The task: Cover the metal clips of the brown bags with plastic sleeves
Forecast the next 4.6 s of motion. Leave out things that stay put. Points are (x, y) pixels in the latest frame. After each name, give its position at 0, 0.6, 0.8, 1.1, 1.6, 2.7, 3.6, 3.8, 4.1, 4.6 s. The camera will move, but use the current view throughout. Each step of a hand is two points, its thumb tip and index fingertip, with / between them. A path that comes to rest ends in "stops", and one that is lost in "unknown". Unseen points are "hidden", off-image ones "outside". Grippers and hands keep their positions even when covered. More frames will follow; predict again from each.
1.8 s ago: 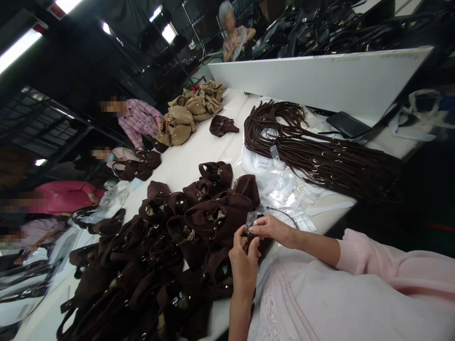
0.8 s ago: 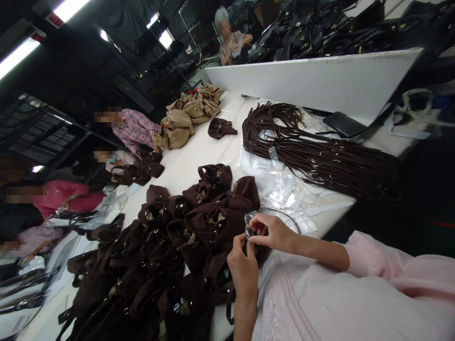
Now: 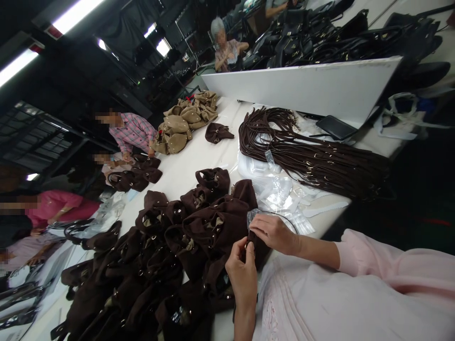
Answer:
long clear plastic sleeve: (252, 219) (251, 217) (250, 216) (250, 215) (244, 214) (246, 220) (255, 220) (250, 217) (250, 216) (254, 214)
left hand: (251, 243)/(249, 240) (248, 236)/(245, 235) (249, 236)/(246, 234) (250, 232)/(248, 232) (243, 230)/(241, 229) (245, 235)/(240, 231) (247, 238)/(245, 234) (250, 239)/(252, 234) (250, 239)/(250, 233) (249, 231)/(242, 227)
right hand: (253, 227)/(250, 231) (255, 229)/(253, 236) (255, 230)/(254, 236) (254, 229)/(253, 234) (249, 227)/(247, 232) (250, 230)/(248, 235) (252, 238)/(252, 241) (253, 237)/(253, 238) (250, 230)/(251, 230) (254, 232)/(253, 238)

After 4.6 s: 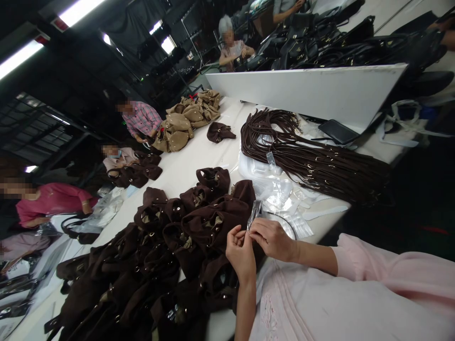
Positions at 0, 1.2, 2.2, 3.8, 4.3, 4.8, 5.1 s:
brown strap with metal clips: (249, 232) (253, 224) (239, 216) hidden hidden outside (383, 310)
long clear plastic sleeve: (254, 214) (254, 217) (242, 190) hidden hidden hidden outside
left hand: (248, 232)/(241, 227) (253, 236)/(255, 226) (241, 233)/(240, 232) unknown
right hand: (253, 232)/(252, 238) (256, 221)/(254, 214) (241, 200)/(240, 203) unknown

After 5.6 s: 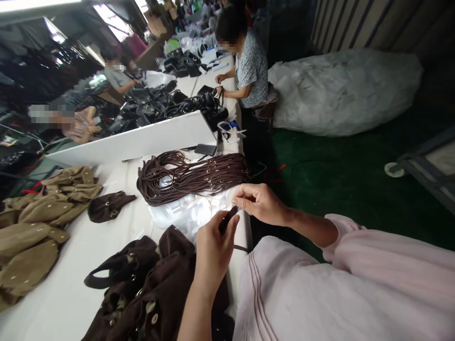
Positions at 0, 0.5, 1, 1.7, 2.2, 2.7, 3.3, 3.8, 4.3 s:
brown strap with metal clips: (229, 218) (220, 216) (197, 217) (188, 205) (186, 204) (185, 204) (176, 208) (165, 242) (173, 258)
long clear plastic sleeve: (240, 207) (233, 208) (228, 210) (223, 191) (196, 198) (196, 193) (179, 205) (169, 244) (172, 260)
left hand: (236, 221)/(233, 225) (221, 222)/(220, 227) (201, 228)/(198, 230) (190, 213)/(186, 216) (192, 209)/(189, 212) (190, 211)/(186, 216) (185, 211)/(182, 215) (141, 249)/(166, 235) (171, 273)/(184, 269)
right hand: (233, 201)/(237, 205) (224, 201)/(228, 204) (206, 197)/(215, 201) (202, 176)/(212, 180) (190, 187)/(199, 189) (183, 193)/(194, 193) (171, 201)/(174, 201) (187, 228)/(169, 235) (184, 243)/(168, 254)

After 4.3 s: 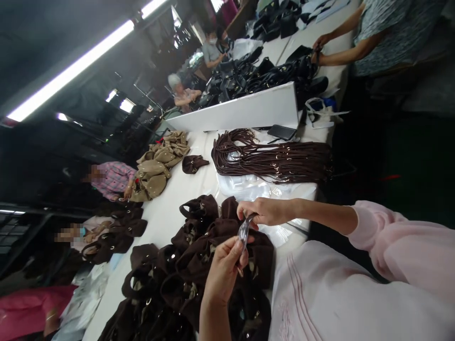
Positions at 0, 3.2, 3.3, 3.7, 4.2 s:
brown strap with metal clips: (245, 229) (241, 290) (225, 298) (192, 297) (231, 263)
long clear plastic sleeve: (244, 230) (240, 287) (222, 295) (192, 297) (229, 262)
right hand: (254, 221)/(242, 224) (224, 274)/(245, 273) (224, 275)/(234, 285) (228, 294)/(241, 303) (222, 253)/(233, 254)

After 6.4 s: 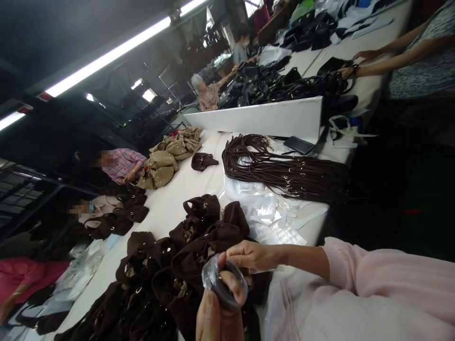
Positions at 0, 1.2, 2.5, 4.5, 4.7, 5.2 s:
brown strap with metal clips: (225, 282) (253, 272) (220, 282) (268, 293) (269, 286) (268, 282)
long clear plastic sleeve: (220, 279) (251, 272) (218, 282) (265, 290) (267, 282) (266, 279)
left hand: (208, 292)/(218, 261) (261, 292)/(266, 290) (208, 282)/(216, 263) (276, 296)/(274, 288) (270, 295)/(269, 287) (272, 291)/(274, 288)
right hand: (230, 260)/(232, 273) (242, 236)/(236, 234) (245, 277)/(242, 279) (261, 280)/(265, 281) (283, 224)/(280, 226) (288, 222)/(284, 219)

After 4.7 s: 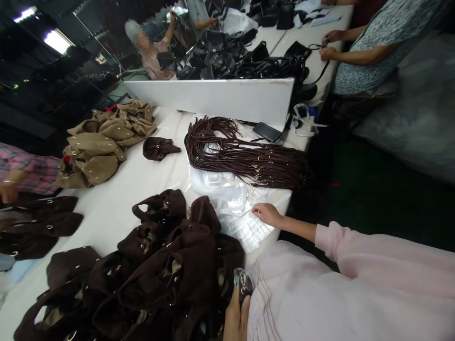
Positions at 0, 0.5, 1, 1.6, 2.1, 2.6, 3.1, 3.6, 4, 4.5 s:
brown strap with metal clips: (243, 283) (242, 282) (229, 282) (211, 281) (221, 277) (238, 279) (239, 272) (235, 283) (243, 285) (249, 287)
long clear plastic sleeve: (241, 280) (240, 280) (228, 279) (211, 279) (218, 274) (235, 274) (236, 269) (232, 279) (241, 282) (247, 285)
small clear plastic sleeve: (249, 196) (249, 196) (244, 199) (233, 252) (231, 276) (247, 288) (245, 284) (240, 292) (245, 286) (248, 290)
right hand: (254, 215)/(251, 217) (257, 211)/(254, 209) (247, 201)/(250, 199) (238, 245)/(242, 246) (235, 268)/(240, 268) (257, 284)/(245, 283) (248, 277)/(248, 272) (240, 292)/(250, 289) (247, 294)/(259, 278) (259, 289)/(249, 286)

